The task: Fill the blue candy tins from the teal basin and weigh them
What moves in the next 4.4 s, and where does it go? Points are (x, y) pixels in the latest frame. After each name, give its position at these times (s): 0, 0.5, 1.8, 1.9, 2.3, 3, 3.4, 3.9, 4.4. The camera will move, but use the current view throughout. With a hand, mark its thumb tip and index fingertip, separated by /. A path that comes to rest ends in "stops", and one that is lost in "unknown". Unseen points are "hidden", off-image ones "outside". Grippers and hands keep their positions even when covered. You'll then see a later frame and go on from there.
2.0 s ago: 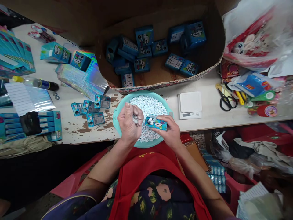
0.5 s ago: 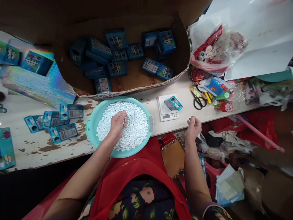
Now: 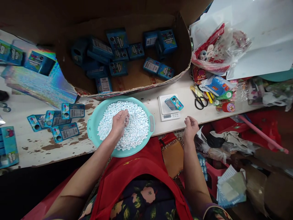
blue candy tin: (174, 103) (174, 103) (176, 107) (175, 105) (174, 103) (175, 104) (129, 122) (75, 123) (77, 122)
left hand: (129, 110)/(128, 116) (136, 116)/(136, 116) (134, 116)/(135, 111) (134, 115)/(135, 112) (132, 113)/(133, 112) (133, 112)/(135, 111) (125, 127)/(123, 115) (80, 124)/(68, 127) (107, 125)/(103, 118)
right hand: (188, 118)/(188, 117) (172, 107)/(178, 103) (174, 112)/(183, 108) (173, 108)/(182, 104) (189, 116)/(192, 114) (177, 110)/(185, 104) (130, 128)/(125, 117) (113, 72)/(116, 66) (116, 79)/(115, 64)

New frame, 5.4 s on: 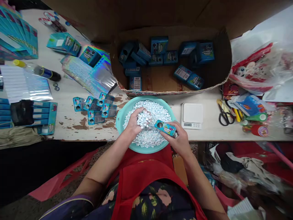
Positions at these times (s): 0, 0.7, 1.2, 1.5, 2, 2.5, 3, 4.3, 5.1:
blue candy tin: (165, 128) (157, 129) (157, 127) (158, 128) (158, 128) stops
left hand: (143, 107)/(145, 113) (150, 109)/(148, 111) (153, 110)/(151, 110) (154, 109)/(151, 110) (154, 110)/(152, 111) (152, 112)/(152, 115) (145, 107)/(148, 111) (148, 111)/(146, 118) (153, 109)/(153, 121)
right hand: (162, 132)/(165, 125) (154, 131)/(156, 124) (154, 131)/(157, 123) (155, 130)/(157, 124) (155, 129)/(158, 123) (154, 130)/(157, 122) (161, 133)/(164, 125) (155, 134)/(158, 126) (157, 132)/(161, 125)

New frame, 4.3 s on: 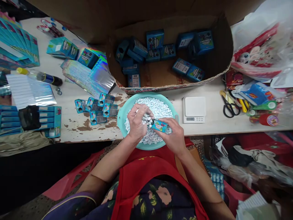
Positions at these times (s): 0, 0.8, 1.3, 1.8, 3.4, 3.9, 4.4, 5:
blue candy tin: (159, 126) (161, 125) (161, 123) (159, 123) (203, 108) stops
left hand: (146, 106)/(145, 113) (150, 102)/(152, 116) (135, 98)/(138, 111) (148, 100)/(147, 113) (141, 131)/(147, 118) (140, 129)/(141, 116) (139, 132)/(137, 125) (153, 131)/(146, 126)
right hand: (156, 129)/(158, 121) (158, 128)/(161, 120) (159, 127)/(163, 118) (158, 127)/(160, 119) unknown

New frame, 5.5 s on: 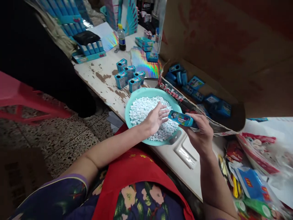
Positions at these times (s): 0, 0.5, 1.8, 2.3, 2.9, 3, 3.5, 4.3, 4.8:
blue candy tin: (181, 119) (177, 111) (201, 144) (201, 144) (192, 142) (193, 141) (194, 136) (153, 101) (120, 78)
left hand: (160, 100)/(167, 105) (162, 104)/(163, 102) (169, 108)/(165, 107) (167, 110)/(166, 107) (198, 135)/(199, 139) (197, 134)/(197, 138) (195, 128)/(198, 133) (154, 111)/(149, 99) (123, 83)/(117, 78)
right hand: (182, 122)/(185, 113) (175, 115)/(180, 108) (220, 175)/(219, 173) (206, 156)/(214, 153) (195, 147)/(195, 142) (194, 145)/(195, 142) (194, 140)/(196, 138) (189, 142)/(202, 134) (179, 153)/(191, 154)

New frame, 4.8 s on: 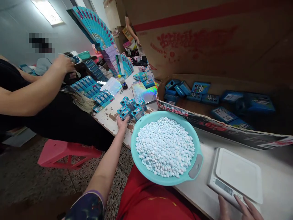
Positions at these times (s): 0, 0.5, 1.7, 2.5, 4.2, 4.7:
blue candy tin: (260, 104) (260, 104) (260, 104) (260, 104) hidden (278, 151)
left hand: (129, 117)/(123, 115) (127, 110)/(118, 103) (151, 112)/(144, 102) (176, 140)/(173, 128) (172, 135)/(170, 125) (173, 135)/(171, 125)
right hand: (221, 193)/(240, 194) (217, 192)/(235, 191) (216, 198)/(223, 194) (214, 199)/(214, 199) unknown

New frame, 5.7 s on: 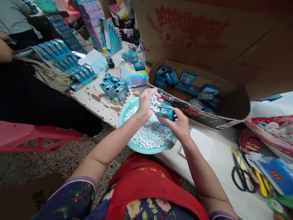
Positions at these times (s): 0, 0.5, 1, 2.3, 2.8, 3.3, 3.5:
blue candy tin: (165, 114) (165, 117) (164, 117) (175, 116) (172, 119) (166, 117) (167, 117)
left hand: (159, 88)/(155, 92) (164, 91)/(160, 93) (165, 91)/(162, 94) unknown
right hand: (160, 117)/(164, 111) (162, 119)/(166, 112) (162, 118)/(166, 111) (175, 120)/(181, 113) (171, 122)/(176, 115) (164, 120)/(166, 113) (164, 120)/(167, 114)

